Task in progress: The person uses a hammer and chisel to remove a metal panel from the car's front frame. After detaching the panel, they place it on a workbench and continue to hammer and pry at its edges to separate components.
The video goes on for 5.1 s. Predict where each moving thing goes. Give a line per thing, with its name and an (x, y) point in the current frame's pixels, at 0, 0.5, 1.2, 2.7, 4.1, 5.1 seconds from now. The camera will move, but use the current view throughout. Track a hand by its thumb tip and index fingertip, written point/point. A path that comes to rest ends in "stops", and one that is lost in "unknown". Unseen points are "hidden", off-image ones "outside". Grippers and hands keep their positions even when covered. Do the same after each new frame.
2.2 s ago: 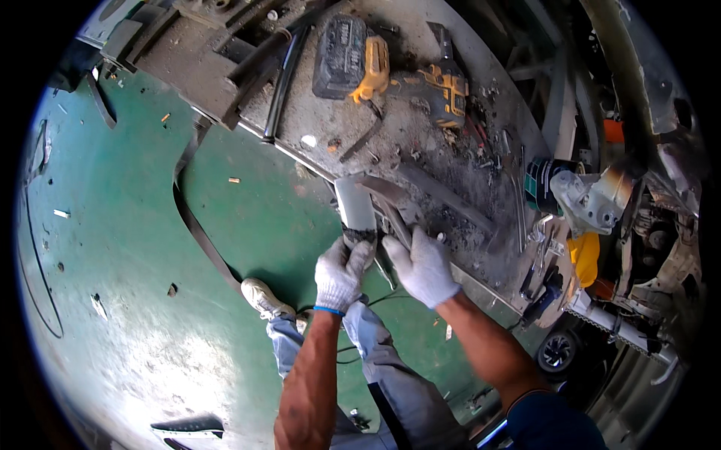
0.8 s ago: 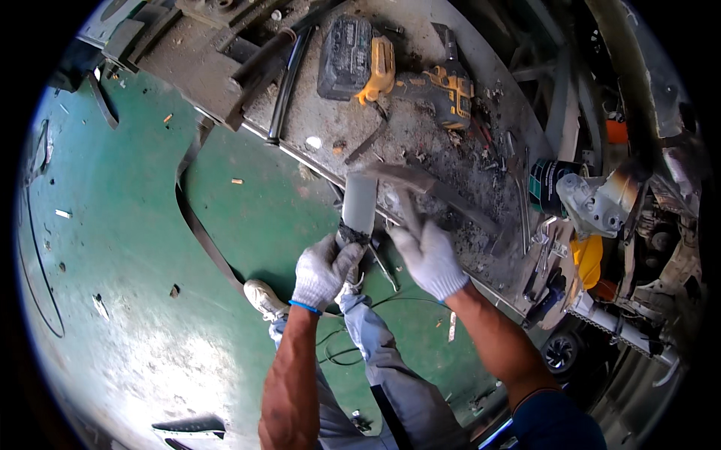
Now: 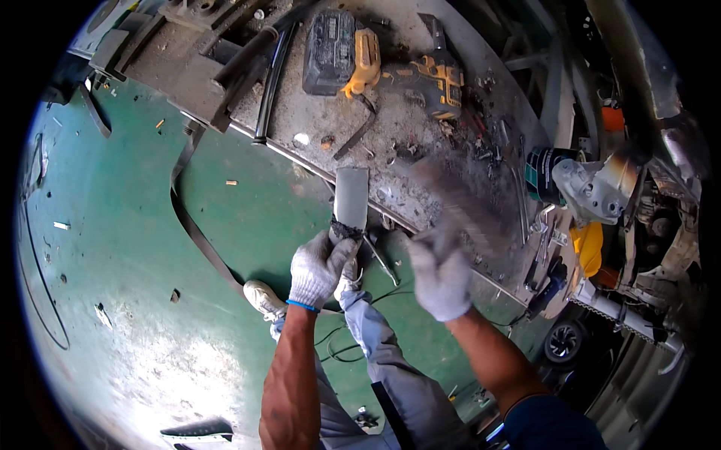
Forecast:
curved gray sheet metal strip: (350, 210) (351, 211) (320, 299) (307, 278) (316, 164) (318, 164)
pick hammer with metal handle: (449, 228) (415, 217) (412, 293) (438, 251) (406, 209) (421, 203)
left hand: (350, 243)/(341, 243) (352, 242)/(342, 240) (289, 286)/(298, 280) (272, 286)/(283, 261) (280, 172)/(287, 152) (277, 173)/(283, 153)
right hand: (403, 243)/(415, 241) (386, 239)/(399, 236) (398, 309)/(399, 308) (405, 280)/(411, 267) (404, 235)/(421, 228) (413, 227)/(428, 224)

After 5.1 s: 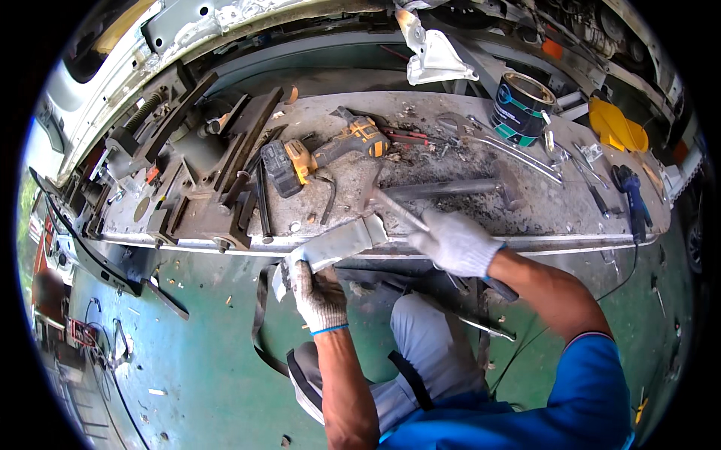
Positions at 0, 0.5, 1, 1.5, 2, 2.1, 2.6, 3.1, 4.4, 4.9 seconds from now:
curved gray sheet metal strip: (327, 246) (322, 243) (319, 242) (311, 244) (298, 244) (296, 247) (298, 248) (297, 252) (301, 247) (302, 252)
pick hammer with metal handle: (406, 214) (402, 221) (385, 213) (407, 214) (399, 222) (404, 200) (402, 228) (403, 218) (394, 227) (406, 224)
left hand: (297, 264)/(298, 251) (291, 263)/(294, 251) (290, 259)/(292, 248) (285, 261)/(287, 250) (273, 258)/(272, 249) (273, 262)/(272, 253) (279, 266)/(277, 258) (278, 267)/(276, 258) (284, 266)/(281, 257) (284, 266)/(282, 256)
right hand: (413, 234)/(434, 228) (412, 255)/(431, 241) (395, 235)/(412, 221) (415, 241)/(431, 229) (418, 246)/(432, 230) (418, 238)/(432, 219) (416, 250)/(432, 232) (415, 251)/(434, 233) (408, 245)/(424, 226) (413, 245)/(434, 235)

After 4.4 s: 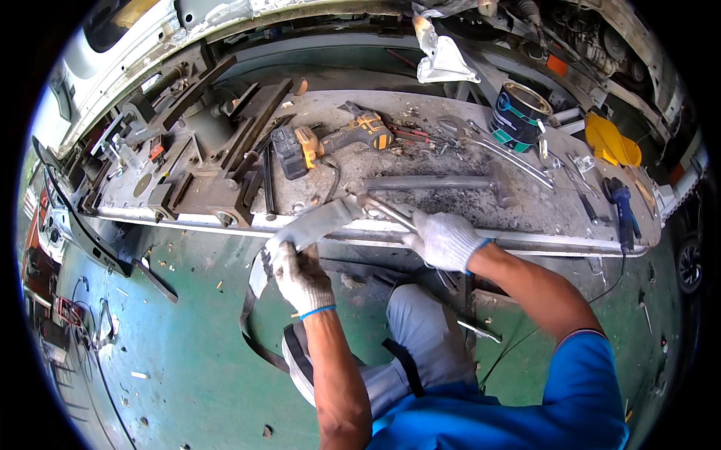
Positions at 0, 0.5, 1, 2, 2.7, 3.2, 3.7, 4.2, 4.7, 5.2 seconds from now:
curved gray sheet metal strip: (302, 229) (302, 234) (288, 241) (285, 196) (285, 198) (282, 216) (292, 221) (299, 228) (303, 236) (313, 235)
pick hammer with metal handle: (393, 214) (404, 213) (418, 210) (396, 210) (402, 207) (399, 178) (399, 209) (409, 195) (418, 156) (399, 210)
left hand: (283, 246)/(281, 238) (284, 246)/(282, 237) (292, 251)/(279, 237) (296, 190)/(286, 187) (300, 187)/(289, 186) (283, 209)/(275, 205) (282, 220)/(272, 217) (282, 233)/(276, 229) (283, 248)/(279, 242) (287, 252)/(288, 245)
right hand: (405, 231)/(421, 216) (409, 232)/(429, 225) (418, 234)/(435, 231) (412, 226)/(425, 208) (415, 224)/(432, 206) (406, 213)/(427, 202) (406, 218)/(427, 212) (410, 214)/(429, 209) (409, 206)/(431, 207) (407, 227)/(417, 215)

